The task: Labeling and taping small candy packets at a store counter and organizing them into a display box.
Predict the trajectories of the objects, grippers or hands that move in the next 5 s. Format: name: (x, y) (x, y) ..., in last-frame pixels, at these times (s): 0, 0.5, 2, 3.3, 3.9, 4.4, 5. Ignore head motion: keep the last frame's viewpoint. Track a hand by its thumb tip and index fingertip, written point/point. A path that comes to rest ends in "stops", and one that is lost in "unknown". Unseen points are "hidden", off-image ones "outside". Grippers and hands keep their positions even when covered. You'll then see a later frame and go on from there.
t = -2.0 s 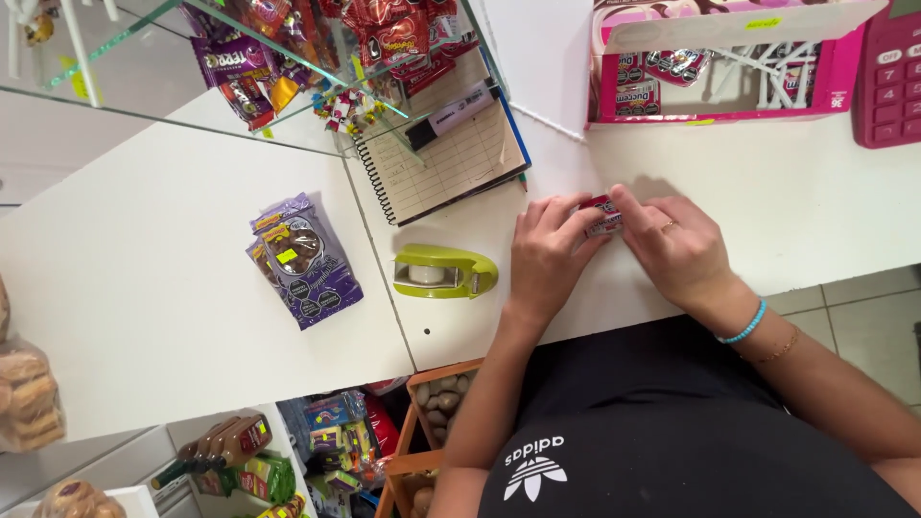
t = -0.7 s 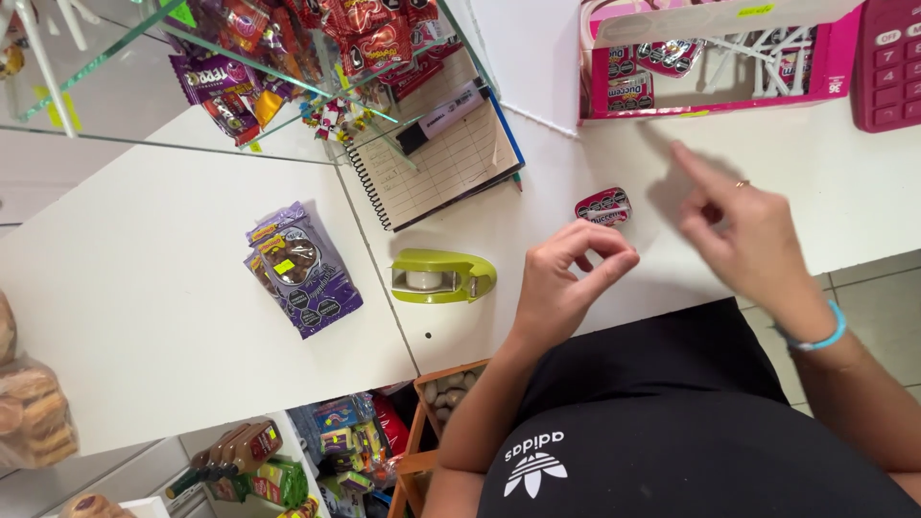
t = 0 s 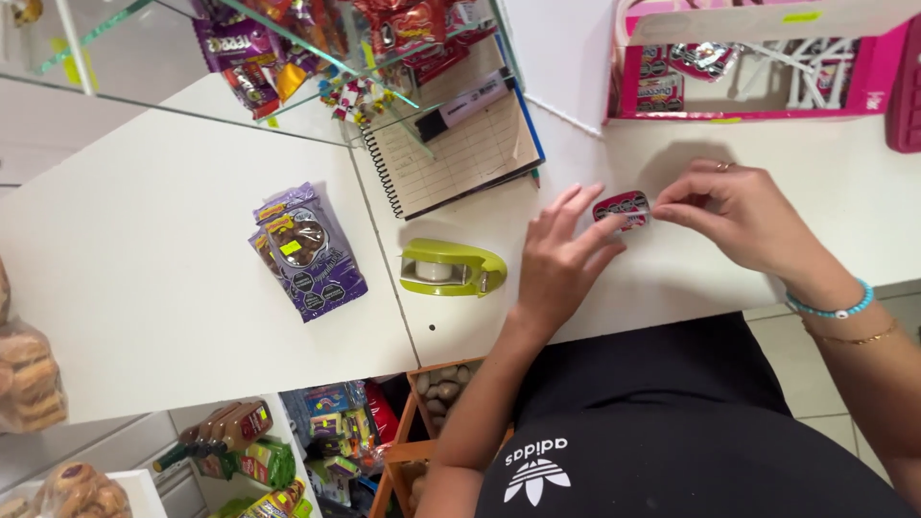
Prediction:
small pink candy packet: (622, 210) (615, 214) (592, 290) hidden (448, 42) hidden hidden
left hand: (620, 238)/(623, 219) (615, 229)/(618, 213) (608, 305)/(601, 274) (428, 358)/(414, 338) (506, 114)/(457, 50) (455, 16)/(477, 25) (465, 24)/(463, 18)
right hand: (658, 212)/(656, 214) (637, 205)/(636, 208) (636, 285)/(620, 274) (498, 80)/(460, 49) (602, 173)/(581, 170) (752, 206)/(728, 198) (820, 161)/(797, 165)

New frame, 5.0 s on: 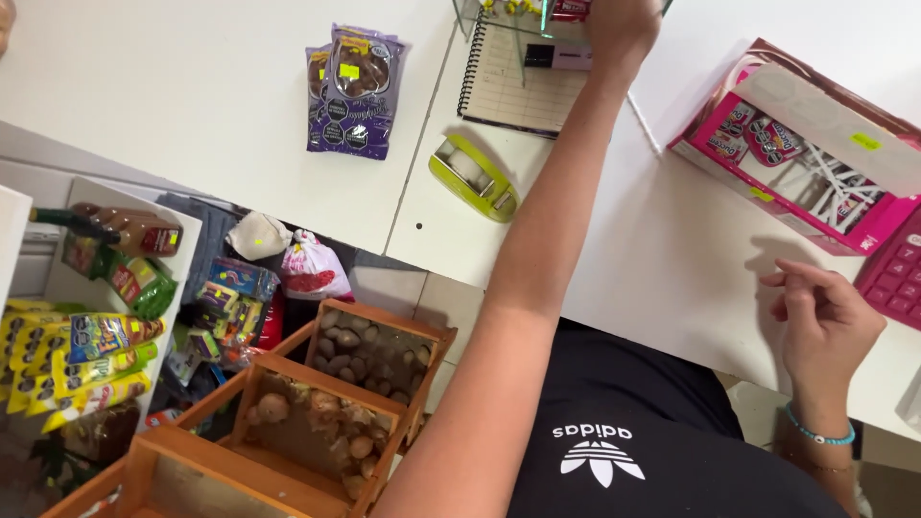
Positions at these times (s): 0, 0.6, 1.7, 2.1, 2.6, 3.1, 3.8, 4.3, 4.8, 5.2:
small pink candy packet: hidden hidden hidden hidden hidden (725, 178) (638, 286) stops
pink cardboard candy box: (799, 151) (799, 151) (799, 151) (799, 151) (803, 142) (758, 128) (789, 141) (748, 124) (709, 110) (793, 140)
left hand: outside (616, 11)/(608, 41) (617, 24)/(645, 32) (628, 34)/(619, 82) (666, 182)/(691, 152) (596, 264)/(609, 247) (776, 161)/(791, 136) (795, 177)/(792, 181) (773, 175)/(771, 168) (741, 217)/(727, 215)
right hand: (800, 271)/(781, 267) (741, 268)/(724, 259) (680, 257)/(664, 252) (698, 263)/(681, 254) (714, 151)/(742, 122) (746, 182)/(760, 188) (781, 290)/(782, 286) (793, 177)/(786, 152) unknown

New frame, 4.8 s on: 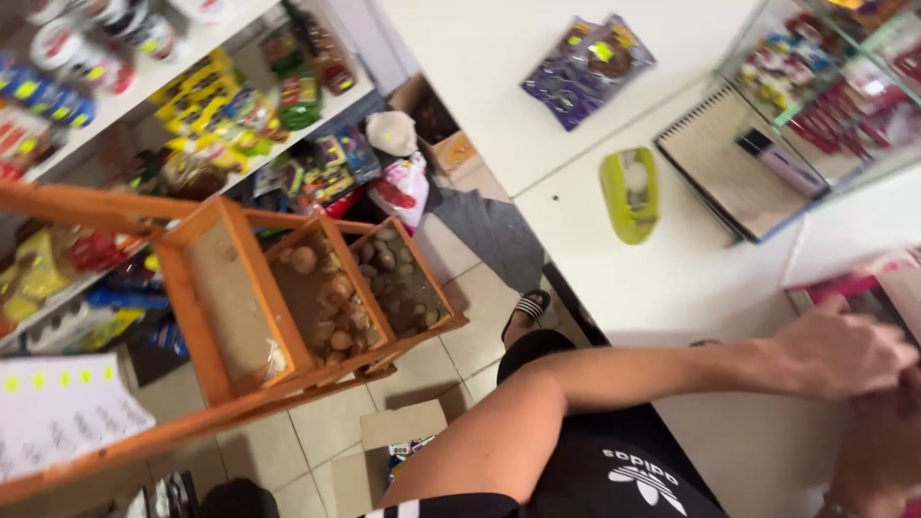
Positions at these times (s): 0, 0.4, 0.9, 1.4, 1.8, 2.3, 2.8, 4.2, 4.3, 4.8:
small pink candy packet: (705, 344) (705, 344) (705, 344) (718, 366) (711, 372) stops
pink cardboard candy box: (871, 295) outside (889, 365) stops
small white plastic spoon: hidden (856, 374) (725, 373) (715, 368) stops
left hand: (904, 377)/(902, 373) (864, 376)/(850, 368) (729, 373)/(736, 362) (708, 387)/(745, 351) (648, 289)/(643, 253) (641, 244)/(623, 192) (632, 242)/(652, 227) (717, 377)/(723, 345) (717, 382)/(724, 349) (688, 384)/(725, 352)

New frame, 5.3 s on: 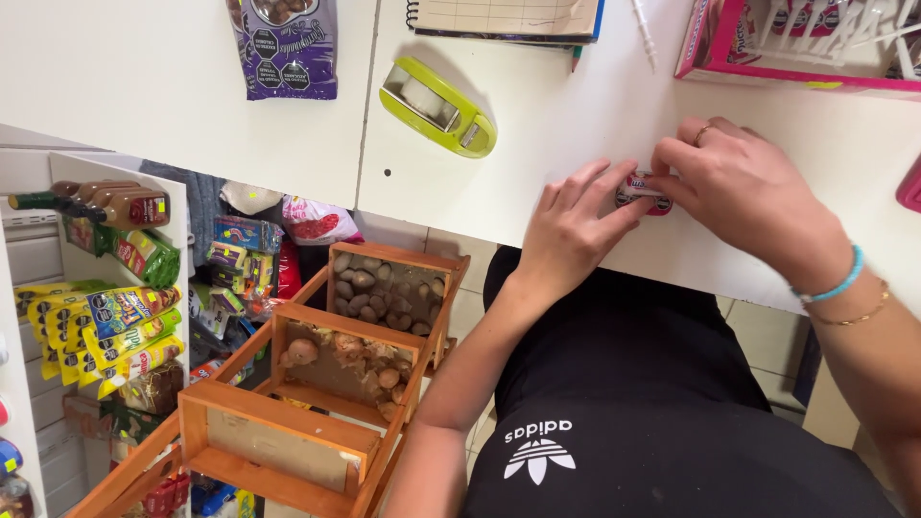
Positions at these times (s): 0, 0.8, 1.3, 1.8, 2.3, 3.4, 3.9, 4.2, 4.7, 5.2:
small pink candy packet: (645, 194) (623, 203) outside outside outside stops
pink cardboard candy box: (806, 37) (806, 37) (806, 37) (806, 37) (806, 37) outside (855, 3) stops
bunch of white plastic spoons: hidden hidden hidden hidden hidden hidden (822, 153) (742, 151) (749, 203) (735, 190)
left hand: (634, 203)/(652, 197) (608, 224)/(599, 214) (405, 224)/(413, 192) (338, 189)/(347, 183) (338, 152)/(345, 152) (737, 53)/(759, 13) (797, 189)/(788, 157) (725, 175)/(712, 174) (721, 208)/(729, 189) (726, 215)/(701, 221)
right hand: (656, 174)/(677, 179) (637, 231)/(613, 202) outside outside (552, 89)/(539, 74) (767, 23)/(792, 45) (853, 157)/(849, 138) (736, 168)/(743, 165) (744, 172)/(750, 187) unknown

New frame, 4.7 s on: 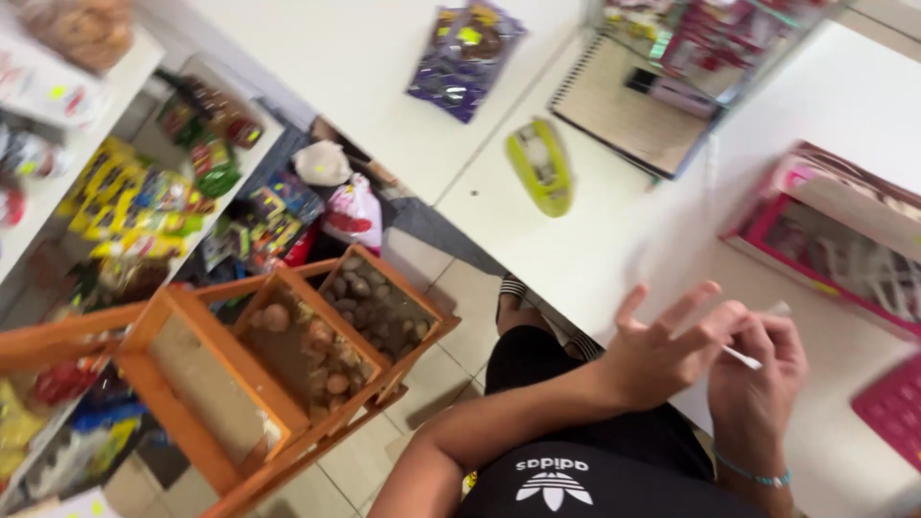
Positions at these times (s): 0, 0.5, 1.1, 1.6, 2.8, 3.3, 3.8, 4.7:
small pink candy packet: hidden hidden hidden (662, 274) (640, 277) stops
pink cardboard candy box: (842, 237) (842, 237) (867, 246) (841, 234) stops
bunch of white plastic spoons: (748, 342) (738, 326) (726, 306) stops
small white plastic spoon: hidden hidden hidden (760, 332) (615, 254) hidden hidden hidden
left hand: (729, 329)/(740, 316) (726, 347)/(705, 343) (784, 228)/(791, 243) (682, 261)/(687, 251) (560, 235)/(556, 226) (560, 208)/(533, 178) (545, 220)/(570, 197) (660, 290)/(660, 285)

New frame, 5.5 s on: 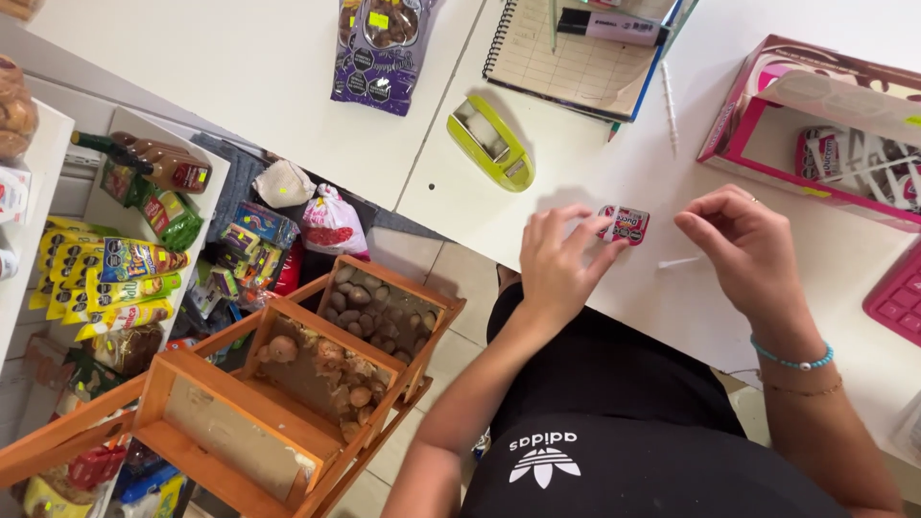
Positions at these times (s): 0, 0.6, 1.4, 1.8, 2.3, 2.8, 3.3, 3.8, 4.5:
small pink candy packet: (623, 224) (622, 229) (623, 229) (629, 233) (616, 232) (599, 231) (658, 49) outside outside
small white plastic spoon: (623, 224) (623, 226) (622, 225) (618, 226) (613, 227) (592, 220) (643, 31) hidden hidden
left hand: (622, 237)/(607, 217) (627, 233)/(627, 211) (620, 231)/(622, 209) (626, 224)/(621, 220) (614, 231)/(614, 224) (600, 242)/(599, 222) (563, 121)/(575, 88) (585, 78)/(608, 11) (659, 251)/(650, 220)
right hand: (678, 218)/(684, 223) (668, 229)/(670, 232) (642, 214)/(645, 224) (633, 218)/(645, 222) (629, 226)/(632, 219) (610, 246)/(605, 231) (634, 47)/(635, 58) (635, 10)/(630, 18) (722, 233)/(729, 222)

